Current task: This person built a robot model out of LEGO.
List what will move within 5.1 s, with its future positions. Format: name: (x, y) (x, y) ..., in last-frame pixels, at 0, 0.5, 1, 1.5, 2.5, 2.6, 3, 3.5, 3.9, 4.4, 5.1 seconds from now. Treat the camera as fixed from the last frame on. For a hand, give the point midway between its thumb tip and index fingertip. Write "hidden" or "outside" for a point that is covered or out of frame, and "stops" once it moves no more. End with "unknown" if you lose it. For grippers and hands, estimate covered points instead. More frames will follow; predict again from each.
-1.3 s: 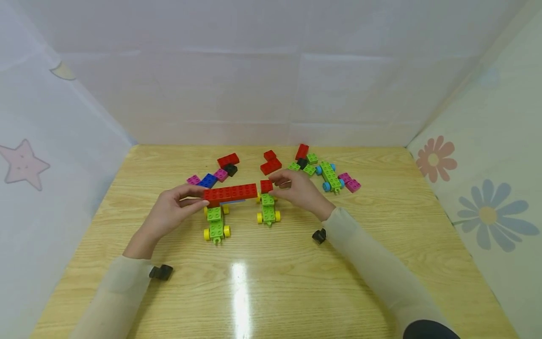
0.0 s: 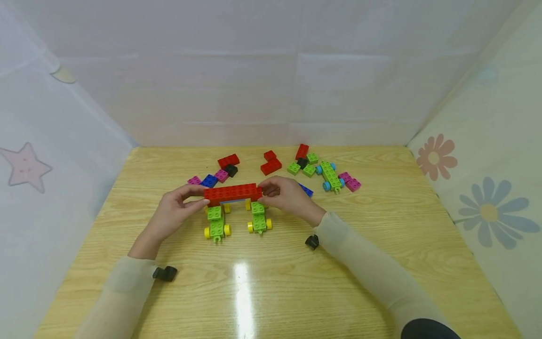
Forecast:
long red LEGO beam on a green wheeled base: (227, 197) (228, 196) (229, 196) (229, 196) (230, 197) (230, 197) (231, 197) (234, 196) (250, 195) (275, 194) (279, 195)
green LEGO base with yellow wheels and a small red brick: (258, 215) (257, 215) (254, 216) (255, 216) (255, 216) (255, 216) (255, 216) (258, 215) (272, 215) (296, 215) (300, 217)
left hand: (201, 197) (201, 197) (202, 197) (202, 197) (202, 199) (203, 199) (202, 199) (206, 199) (222, 196) (248, 195) (252, 196)
right hand: (251, 194) (250, 195) (247, 195) (245, 189) (246, 191) (247, 191) (247, 191) (250, 191) (266, 190) (291, 191) (295, 193)

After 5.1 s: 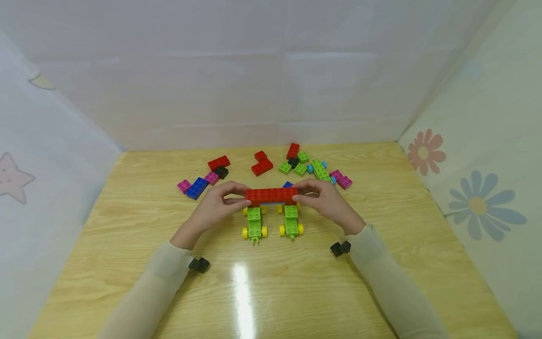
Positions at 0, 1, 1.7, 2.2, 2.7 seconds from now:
right hand: (286, 193) (286, 194) (289, 187) (289, 160) (284, 158)

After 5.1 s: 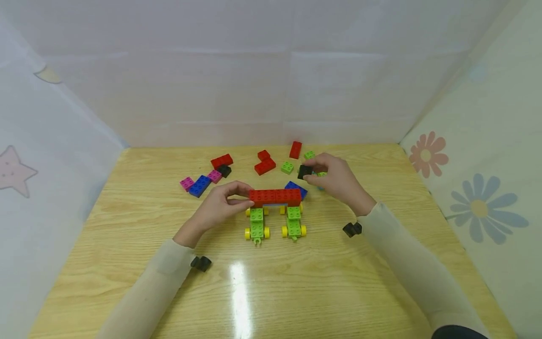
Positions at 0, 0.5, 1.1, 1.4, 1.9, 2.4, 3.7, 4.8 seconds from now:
black square LEGO brick: (305, 171) (306, 186) (303, 190) stops
right hand: (296, 171) (296, 186) (294, 191) stops

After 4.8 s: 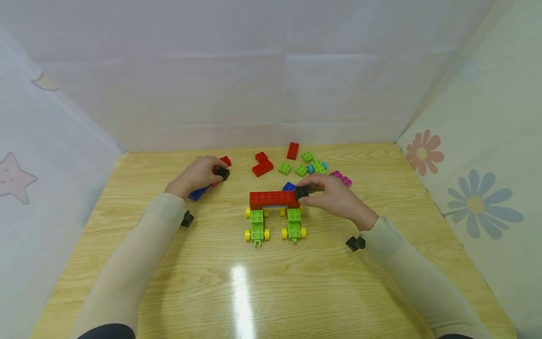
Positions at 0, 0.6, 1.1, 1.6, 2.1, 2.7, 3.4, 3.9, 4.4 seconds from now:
black square LEGO brick: (223, 173) (223, 174) (230, 176) (239, 185) (246, 193) stops
left hand: (218, 172) (218, 174) (223, 177) (234, 188) (240, 196) (244, 197) stops

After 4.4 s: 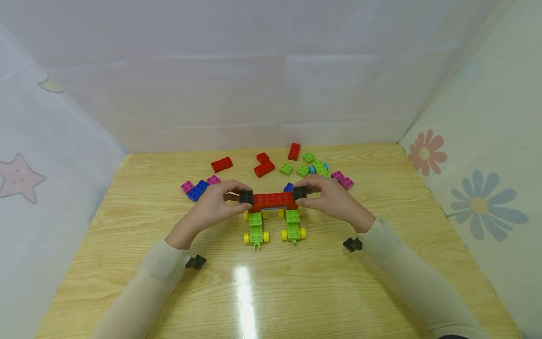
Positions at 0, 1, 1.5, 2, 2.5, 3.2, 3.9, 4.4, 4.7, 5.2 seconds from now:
long red LEGO beam on a green wheeled base: (272, 201) (263, 202) stops
green LEGO base with yellow wheels and a small red brick: (293, 222) (285, 224) stops
black square LEGO brick: (300, 193) (289, 194) stops
black square LEGO brick: (246, 198) (236, 201) stops
left hand: (244, 200) (235, 204) stops
right hand: (288, 195) (280, 194) (285, 185) (291, 180) (297, 174) (295, 162) stops

